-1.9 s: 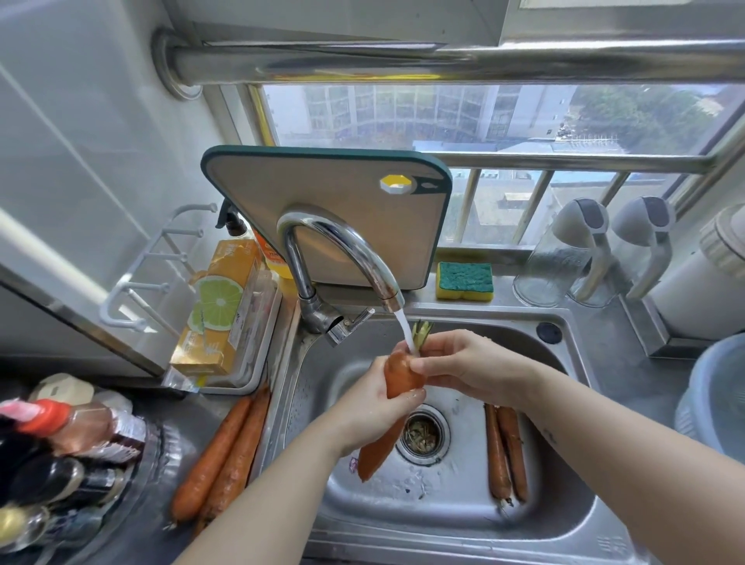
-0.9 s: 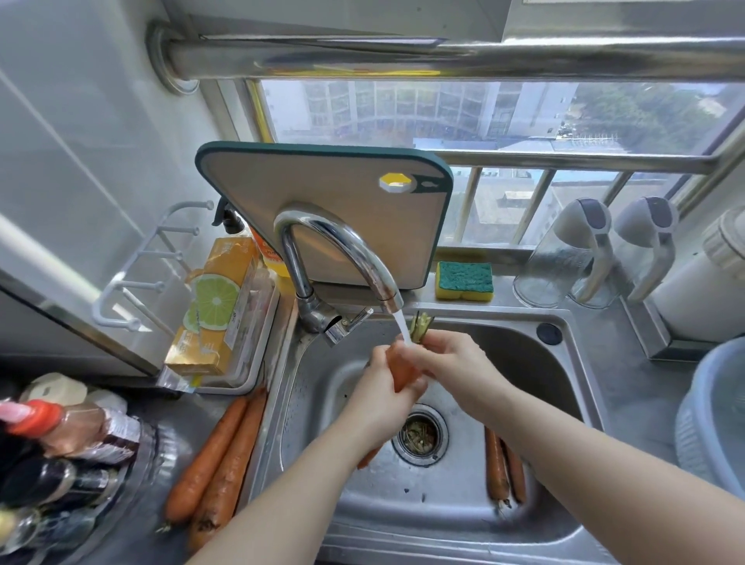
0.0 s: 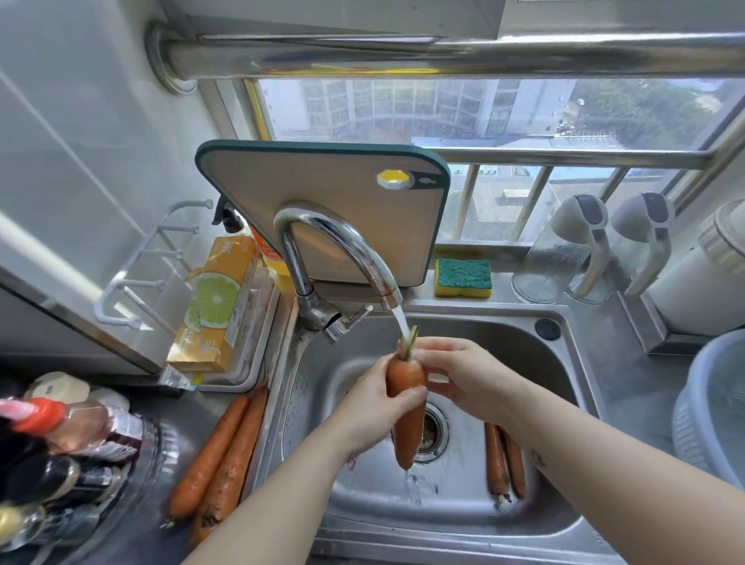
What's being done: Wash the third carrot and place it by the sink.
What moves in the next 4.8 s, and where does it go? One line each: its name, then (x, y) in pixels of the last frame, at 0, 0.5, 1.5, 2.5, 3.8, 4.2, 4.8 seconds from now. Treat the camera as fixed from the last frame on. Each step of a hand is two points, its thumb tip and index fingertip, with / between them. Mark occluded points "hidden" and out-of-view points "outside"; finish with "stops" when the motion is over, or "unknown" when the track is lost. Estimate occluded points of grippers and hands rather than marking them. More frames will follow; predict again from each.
thick carrot with green stem: (406, 410) (403, 379) (410, 396) (432, 369) (452, 397) (446, 386) (434, 380)
left hand: (427, 386)/(417, 354) (425, 381)/(408, 342) (414, 381)/(414, 352) (402, 327)/(412, 327) (414, 359)/(421, 337) (402, 352)/(405, 339) (410, 351)/(410, 338)
right hand: (410, 356)/(391, 351) (392, 361)/(390, 348) (412, 399)/(393, 373) (422, 394)/(442, 365) (411, 398)/(413, 400) (424, 416)/(427, 402) (420, 410)/(422, 394)

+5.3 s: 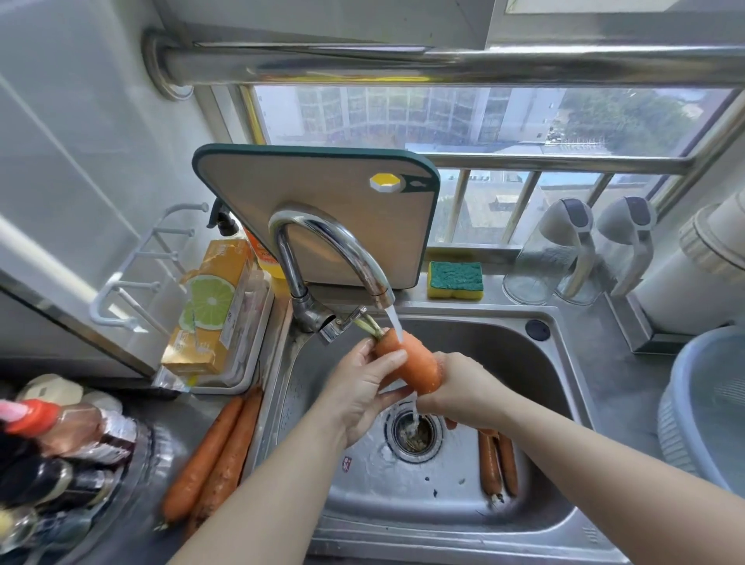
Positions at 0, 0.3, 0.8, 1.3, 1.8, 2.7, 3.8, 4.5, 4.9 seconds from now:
thick carrot with green stem: (423, 372) (421, 369) (420, 361) (422, 364) (424, 371) (418, 366) (389, 362) (427, 363) (419, 374)
left hand: (408, 355)/(405, 335) (407, 352)/(404, 331) (406, 351)/(405, 323) (405, 358)/(406, 328) (407, 360)/(406, 334) (399, 336)/(393, 328) (362, 317)/(357, 309) (370, 325)/(377, 344) (406, 369)/(399, 360)
right hand: (418, 404)/(419, 388) (418, 402)/(418, 384) (415, 392)/(416, 376) (417, 395)/(421, 379) (418, 404)/(421, 387) (420, 396)/(418, 377) (392, 329)/(382, 365) (439, 333)/(453, 384) (413, 347)/(427, 379)

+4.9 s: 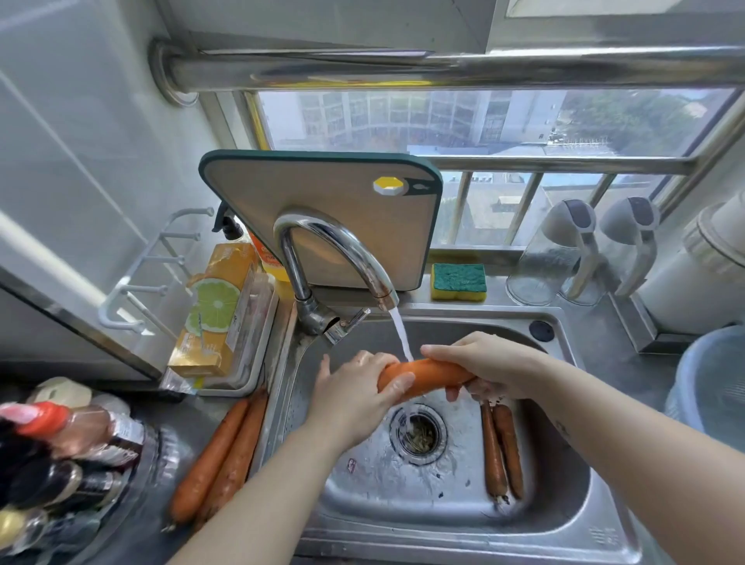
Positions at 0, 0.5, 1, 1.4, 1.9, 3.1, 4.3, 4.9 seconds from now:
thick carrot with green stem: (424, 375) (406, 386) (406, 403) (391, 388) (383, 400) (390, 381) (378, 388) (398, 380)
left hand: (411, 370)/(403, 362) (395, 348)/(414, 361) (395, 360)/(412, 368) (411, 396)/(396, 371) (408, 398)/(402, 382) (409, 391)/(389, 363) (398, 403)/(388, 358) (415, 395)/(399, 353)
right hand: (418, 349)/(432, 380) (400, 319)/(386, 332) (419, 317)/(398, 342) (388, 350)/(390, 337) (403, 351)/(387, 345) (390, 343)/(390, 334) (418, 334)/(411, 335) (414, 310)/(403, 328)

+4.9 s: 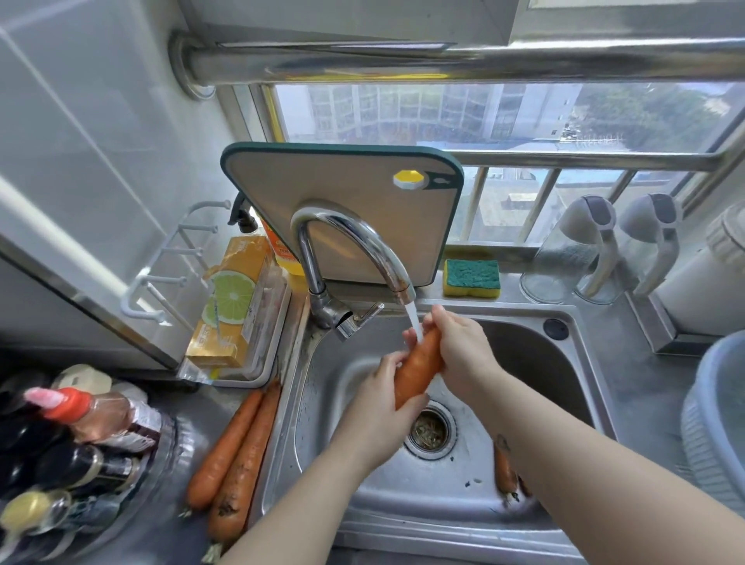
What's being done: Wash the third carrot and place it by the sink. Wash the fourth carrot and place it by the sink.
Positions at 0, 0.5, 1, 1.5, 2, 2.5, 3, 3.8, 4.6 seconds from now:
thick carrot with green stem: (412, 375) (415, 369) (400, 385) (399, 399) (401, 398) (461, 329) (403, 361) (392, 419) (234, 433)
left hand: (430, 390)/(413, 348) (429, 374)/(423, 332) (415, 392)/(413, 351) (417, 391)/(417, 363) (418, 375)/(423, 365) (476, 333)/(460, 329) (391, 339)/(398, 364) (396, 439)/(382, 409) (244, 434)/(211, 418)
right hand: (429, 305)/(418, 323) (418, 335)/(429, 316) (416, 349)/(407, 336) (411, 326)/(404, 342) (418, 316)/(410, 338) (481, 302)/(478, 298) (431, 303)/(424, 319) (422, 381)/(423, 399) (325, 403)/(326, 411)

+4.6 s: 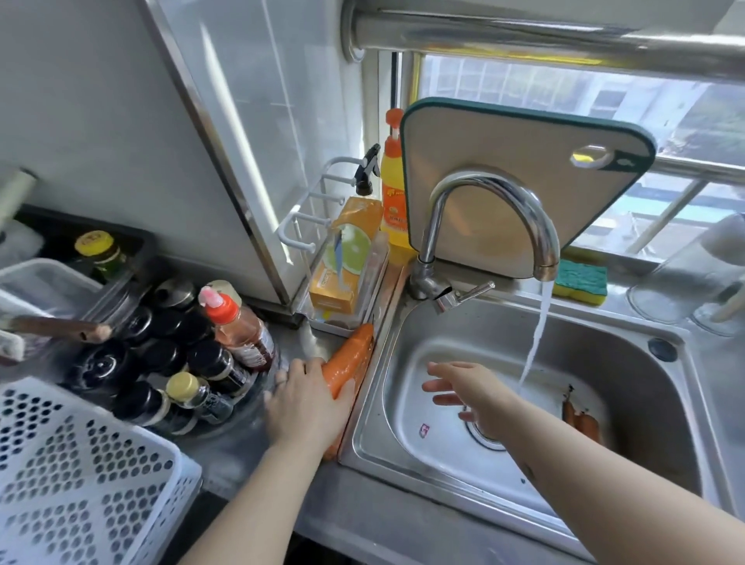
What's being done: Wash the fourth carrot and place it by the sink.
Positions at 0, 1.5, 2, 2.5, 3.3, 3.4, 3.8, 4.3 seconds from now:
slim carrot with thin root: (568, 412) hidden (579, 399) (588, 376) (571, 348) (565, 351) (544, 359) (510, 378)
left hand: (352, 373)/(319, 353) (488, 410)/(480, 396) (528, 366)/(540, 369) (545, 345)/(552, 344) (536, 345)/(534, 364) (539, 358)/(536, 365) (532, 339)/(528, 389) (494, 374)/(481, 390)

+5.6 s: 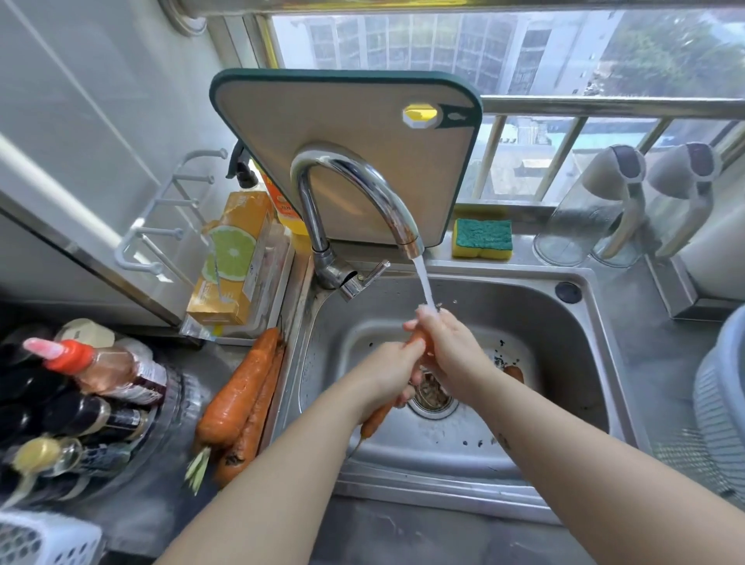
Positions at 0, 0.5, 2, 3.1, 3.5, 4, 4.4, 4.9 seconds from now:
slim carrot with thin root: (402, 370) (413, 345) (422, 337) (406, 361) (419, 349) (416, 351) (408, 351) (394, 345)
left hand: (430, 329)/(434, 368) (421, 354)/(409, 341) (439, 336)/(441, 340) (425, 340)/(431, 343) (439, 348)/(428, 336) (427, 358)/(419, 336) (417, 358)/(406, 335) (404, 345)/(392, 329)
right hand: (417, 310)/(413, 324) (408, 320)/(411, 328) (421, 312)/(426, 322) (416, 326)/(416, 312) (434, 305)/(423, 312) (445, 310)/(430, 326) (453, 327)/(438, 352) (421, 327)/(440, 350)

